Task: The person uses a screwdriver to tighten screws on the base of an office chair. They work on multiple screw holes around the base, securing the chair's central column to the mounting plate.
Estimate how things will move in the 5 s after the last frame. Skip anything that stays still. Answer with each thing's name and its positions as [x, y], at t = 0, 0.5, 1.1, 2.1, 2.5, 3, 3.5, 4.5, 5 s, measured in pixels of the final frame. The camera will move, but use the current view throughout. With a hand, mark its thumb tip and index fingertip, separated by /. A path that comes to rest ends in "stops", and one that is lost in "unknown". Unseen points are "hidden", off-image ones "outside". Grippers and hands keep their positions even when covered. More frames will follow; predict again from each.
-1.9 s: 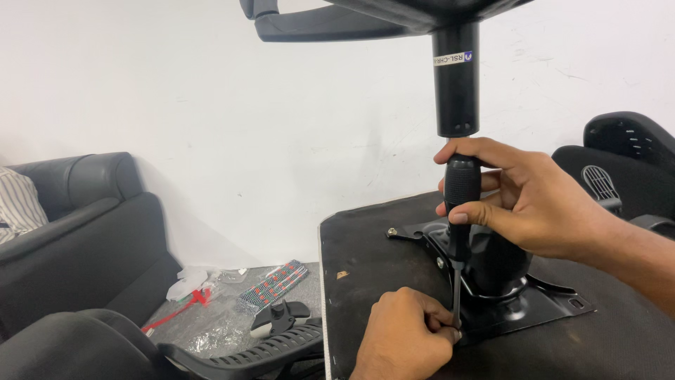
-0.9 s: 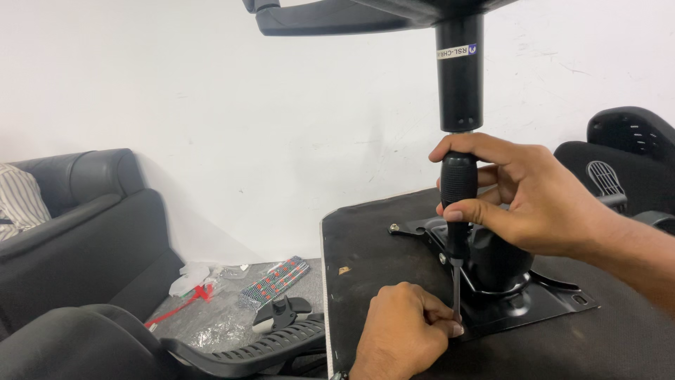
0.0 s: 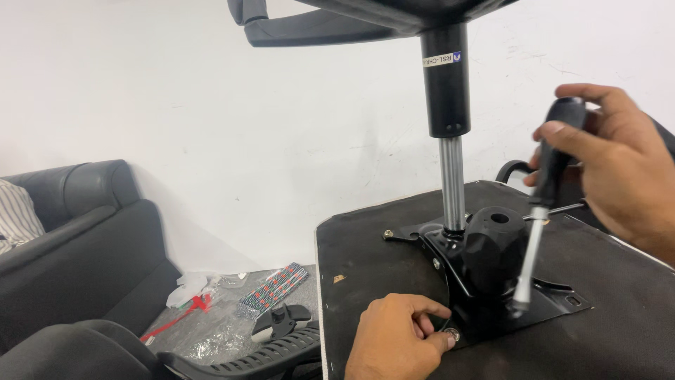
black-handled screwdriver: [547, 188] [647, 232] [648, 226] [586, 205] [644, 222] [497, 204] [458, 193] [426, 204] [421, 206]
upside-down black office chair: [469, 256] [469, 257] [480, 251] [478, 244] [477, 256] [515, 265] [502, 258] stops
brass-tinted screw: [388, 233] [388, 233] [388, 233] [388, 233] [388, 233] [388, 233] [399, 283] [407, 280] [406, 281]
left hand: [450, 342]/[445, 319] outside/[443, 366] [376, 350]/[328, 326] [326, 257]/[302, 247] [321, 275]/[289, 266] [335, 310]/[305, 307] [409, 282]/[409, 278] [413, 274]/[413, 273] [413, 276]/[412, 274]
right hand: [560, 129]/[562, 100] [603, 251]/[627, 234] [611, 244]/[624, 238] [567, 218]/[587, 196] [551, 170]/[562, 180] [493, 140]/[482, 154] [455, 144]/[454, 139] [411, 172]/[418, 160] [402, 177]/[410, 159]

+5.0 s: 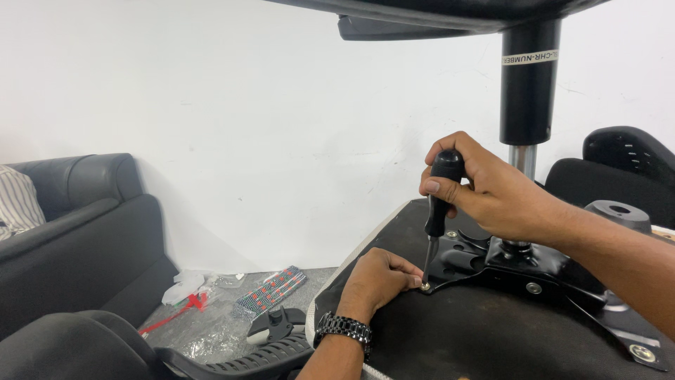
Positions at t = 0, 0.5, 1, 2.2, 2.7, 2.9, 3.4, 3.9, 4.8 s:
black-handled screwdriver: [438, 212] [436, 214] [427, 218] [400, 220] stops
right hand: [421, 183]/[427, 166] [419, 185]/[427, 165] [422, 199]/[389, 168] [389, 201]/[365, 161] [375, 193]/[371, 161] [374, 190]/[369, 157] [381, 202]/[369, 164] [392, 207]/[380, 167] [392, 200]/[376, 173]

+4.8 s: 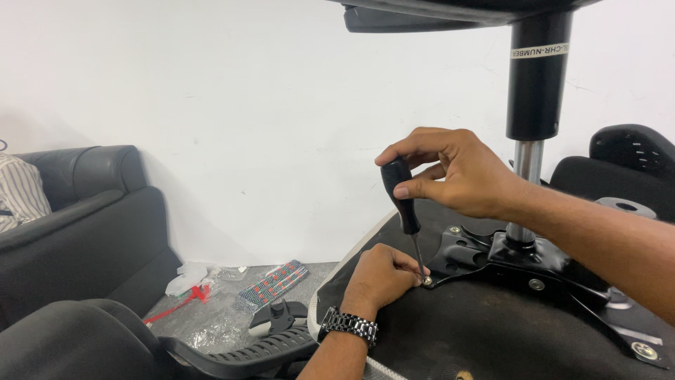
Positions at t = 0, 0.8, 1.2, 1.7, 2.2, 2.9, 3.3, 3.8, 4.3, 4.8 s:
black-handled screwdriver: [407, 214] [408, 212] [416, 207] [419, 206] [423, 207] [421, 211] [418, 205] [412, 210] [409, 217] [406, 216]
right hand: [398, 196]/[382, 168] [401, 193]/[382, 169] [414, 177]/[394, 149] [420, 172]/[404, 155] [420, 173]/[403, 152] [420, 187]/[403, 162] [423, 177]/[405, 150] [419, 180]/[402, 160] [413, 187]/[399, 173] [394, 195]/[373, 169]

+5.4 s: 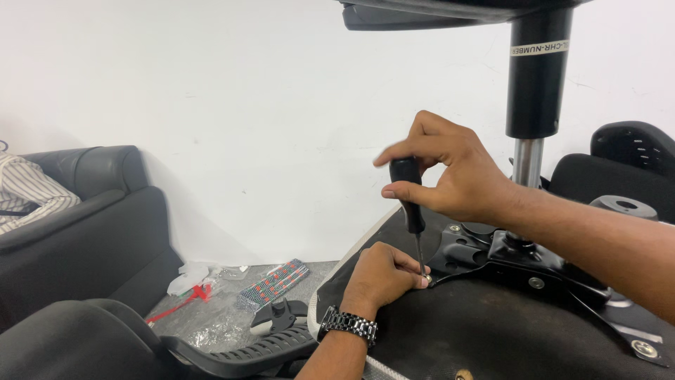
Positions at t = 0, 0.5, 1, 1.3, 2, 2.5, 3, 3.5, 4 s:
black-handled screwdriver: [412, 213] [414, 209] [407, 214] [404, 213] [398, 221] [403, 215] [400, 219] [401, 219] [404, 225]
right hand: [386, 199]/[380, 169] [390, 193]/[389, 162] [386, 194]/[377, 167] [376, 202]/[369, 173] [396, 193]/[354, 181] [379, 196]/[367, 172] [385, 197]/[358, 175] [388, 194]/[358, 175] [371, 218]/[364, 199]

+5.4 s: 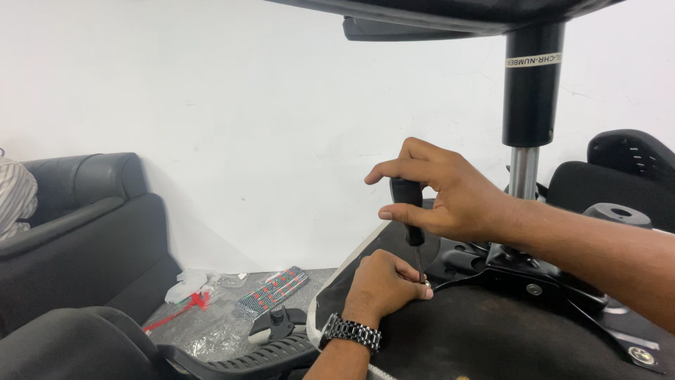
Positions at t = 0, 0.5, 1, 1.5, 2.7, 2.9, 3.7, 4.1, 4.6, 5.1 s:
right hand: [388, 220]/[375, 187] [387, 215]/[378, 191] [378, 224]/[360, 196] [376, 222]/[352, 198] [403, 190]/[383, 174] [394, 200]/[392, 174] [390, 202]/[382, 169] [384, 202]/[374, 178] [374, 209]/[376, 178] [384, 211]/[362, 202]

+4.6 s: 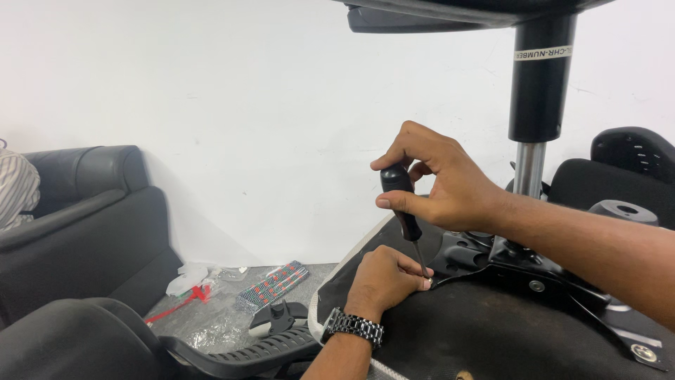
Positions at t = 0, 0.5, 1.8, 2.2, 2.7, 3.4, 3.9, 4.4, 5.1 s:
left hand: [428, 285]/[426, 281] [428, 285]/[425, 278] [414, 277]/[415, 275] [426, 286]/[419, 281] stops
right hand: [378, 205]/[380, 173] [388, 207]/[366, 198] [384, 200]/[373, 181] [380, 198]/[356, 181] [371, 205]/[351, 193] [363, 221]/[354, 201] [369, 211]/[349, 192] [384, 189]/[354, 180] [387, 189]/[354, 176]

